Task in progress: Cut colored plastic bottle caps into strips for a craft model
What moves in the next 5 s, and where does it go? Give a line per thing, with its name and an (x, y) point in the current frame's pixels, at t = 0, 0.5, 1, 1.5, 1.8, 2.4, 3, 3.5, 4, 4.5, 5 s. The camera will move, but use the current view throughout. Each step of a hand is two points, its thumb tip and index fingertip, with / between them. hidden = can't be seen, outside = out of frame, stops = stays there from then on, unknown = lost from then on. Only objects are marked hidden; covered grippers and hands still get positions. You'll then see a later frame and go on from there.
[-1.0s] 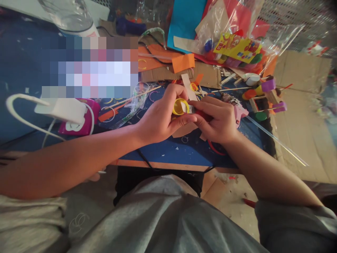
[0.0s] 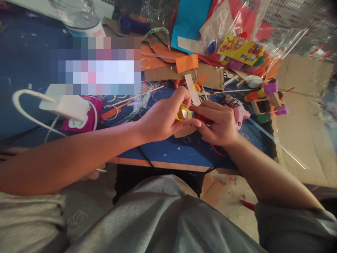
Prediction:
yellow plastic bottle cap: (183, 113) (183, 115) (183, 113) (183, 105) (182, 104) (184, 104) (183, 108) (183, 108) (183, 110) (184, 113) (184, 105)
left hand: (201, 127)/(186, 109) (203, 128)/(185, 111) (202, 127)/(187, 108) (202, 118)/(190, 101) (197, 123)/(188, 92) (199, 124)/(192, 97) (199, 121)/(186, 106) (198, 122)/(189, 103) (197, 123)/(189, 105) (198, 125)/(187, 111) (199, 118)/(191, 101)
right hand: (188, 127)/(182, 110) (189, 127)/(183, 112) (191, 124)/(183, 109) (192, 117)/(186, 106) (191, 118)/(186, 105) (190, 118)/(185, 106) (189, 120)/(183, 108) (188, 124)/(183, 109) (187, 125)/(184, 109) (189, 124)/(184, 110) (189, 121)/(186, 107)

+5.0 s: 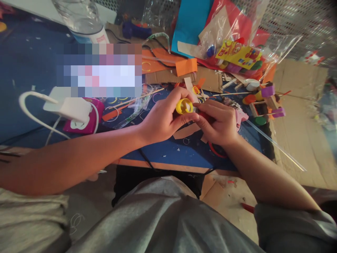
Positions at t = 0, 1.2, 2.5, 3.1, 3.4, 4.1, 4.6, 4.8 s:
left hand: (199, 120)/(190, 103) (195, 122)/(188, 98) (194, 115)/(195, 101) (198, 119)/(190, 107) (196, 119)/(193, 105) (199, 120)/(188, 108) (197, 121)/(188, 99) (198, 118)/(189, 99)

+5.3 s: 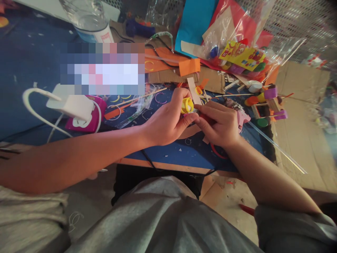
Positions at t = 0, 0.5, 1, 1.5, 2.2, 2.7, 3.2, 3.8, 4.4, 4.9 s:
yellow plastic bottle cap: (187, 105) (188, 109) (186, 108) (187, 111) (185, 115) (188, 106) (188, 105) (187, 106) (186, 107) (187, 109)
left hand: (196, 118)/(193, 102) (200, 120)/(191, 110) (199, 121)/(192, 103) (201, 123)/(190, 109) (198, 122)/(189, 114) (205, 119)/(195, 105) (201, 116)/(194, 98) (199, 119)/(194, 103) (200, 118)/(189, 108) (201, 118)/(190, 111)

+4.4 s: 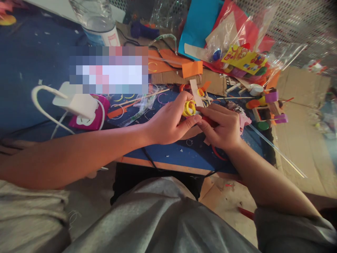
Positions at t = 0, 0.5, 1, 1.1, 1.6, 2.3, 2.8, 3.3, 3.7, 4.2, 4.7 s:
yellow plastic bottle cap: (189, 108) (189, 110) (189, 109) (190, 109) (197, 117) (196, 118) (197, 116) (199, 110) (199, 112) (199, 104) (196, 101)
red and black utility knife: (209, 120) (208, 120) (208, 120) (209, 120) (216, 122) (229, 115) (231, 107) (234, 106) (233, 106) (227, 107) (215, 114)
thin yellow plastic ring: hidden hidden hidden hidden hidden (210, 107) (213, 104) (217, 99) (216, 100) (211, 90) (212, 92)
left hand: (203, 119)/(192, 109) (203, 119)/(192, 112) (204, 119)/(194, 110) (206, 119)/(195, 107) (212, 110)/(193, 122) (215, 131)/(200, 121) (210, 131)/(199, 116) (211, 118)/(203, 107) (211, 127)/(203, 110) (212, 113)/(199, 99) (209, 102)/(201, 97)
right hand: (191, 125)/(189, 111) (193, 123)/(189, 111) (191, 125)/(189, 111) (193, 126)/(190, 112) (197, 125)/(194, 111) (203, 120)/(205, 119) (204, 116)/(205, 114) (210, 110)/(208, 108) (209, 112)/(206, 111) (220, 116)/(209, 104) (203, 117)/(196, 110)

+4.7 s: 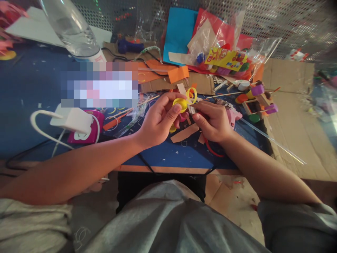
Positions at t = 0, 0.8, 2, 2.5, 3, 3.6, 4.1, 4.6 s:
yellow plastic bottle cap: (180, 105) (177, 115) (177, 116) (177, 114) (178, 117) (177, 117) (176, 119) (174, 114)
red and black utility knife: (201, 115) (196, 121) (196, 121) (196, 120) (196, 122) (197, 122) (197, 122) (197, 119)
thin yellow plastic ring: (192, 96) hidden hidden hidden hidden hidden (186, 118) (185, 113)
left hand: (188, 106)/(186, 100) (199, 137)/(182, 115) (195, 132)/(180, 117) (190, 123)/(181, 110) (193, 126)/(180, 116) (194, 126)/(179, 116) (196, 130)/(179, 117) (193, 120)/(179, 113)
right hand: (190, 119)/(184, 113) (185, 129)/(179, 118) (182, 129)/(179, 116) (183, 125)/(180, 116) (183, 127)/(180, 118) (183, 128)/(179, 118) (183, 131)/(181, 120) (183, 127)/(182, 118)

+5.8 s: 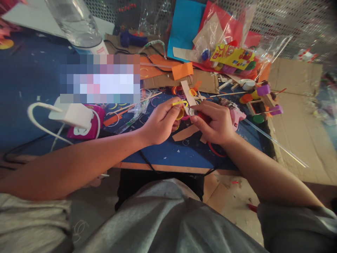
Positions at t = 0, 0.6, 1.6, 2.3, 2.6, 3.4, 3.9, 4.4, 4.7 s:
yellow plastic bottle cap: (179, 111) (179, 113) (180, 120) (179, 121) (180, 122) (168, 116) (169, 99) (173, 105) (175, 110)
red and black utility knife: (200, 115) (200, 115) (211, 122) (214, 123) (215, 123) (223, 106) (227, 96) (208, 108) (198, 113)
thin yellow plastic ring: (180, 103) (180, 104) (192, 117) (196, 117) (197, 118) (206, 100) (210, 90) (192, 91) (192, 91)
left hand: (193, 101)/(180, 114) (189, 103)/(181, 117) (195, 122)/(189, 123) (197, 122)/(184, 126) (191, 128)/(183, 127) (185, 114)/(177, 124) (183, 94)/(181, 99) (182, 102)/(175, 104) (175, 108)/(177, 107)
right hand: (188, 120)/(185, 113) (188, 120)/(185, 114) (189, 123)/(188, 118) (188, 126)/(193, 124) (188, 125)/(194, 124) unknown

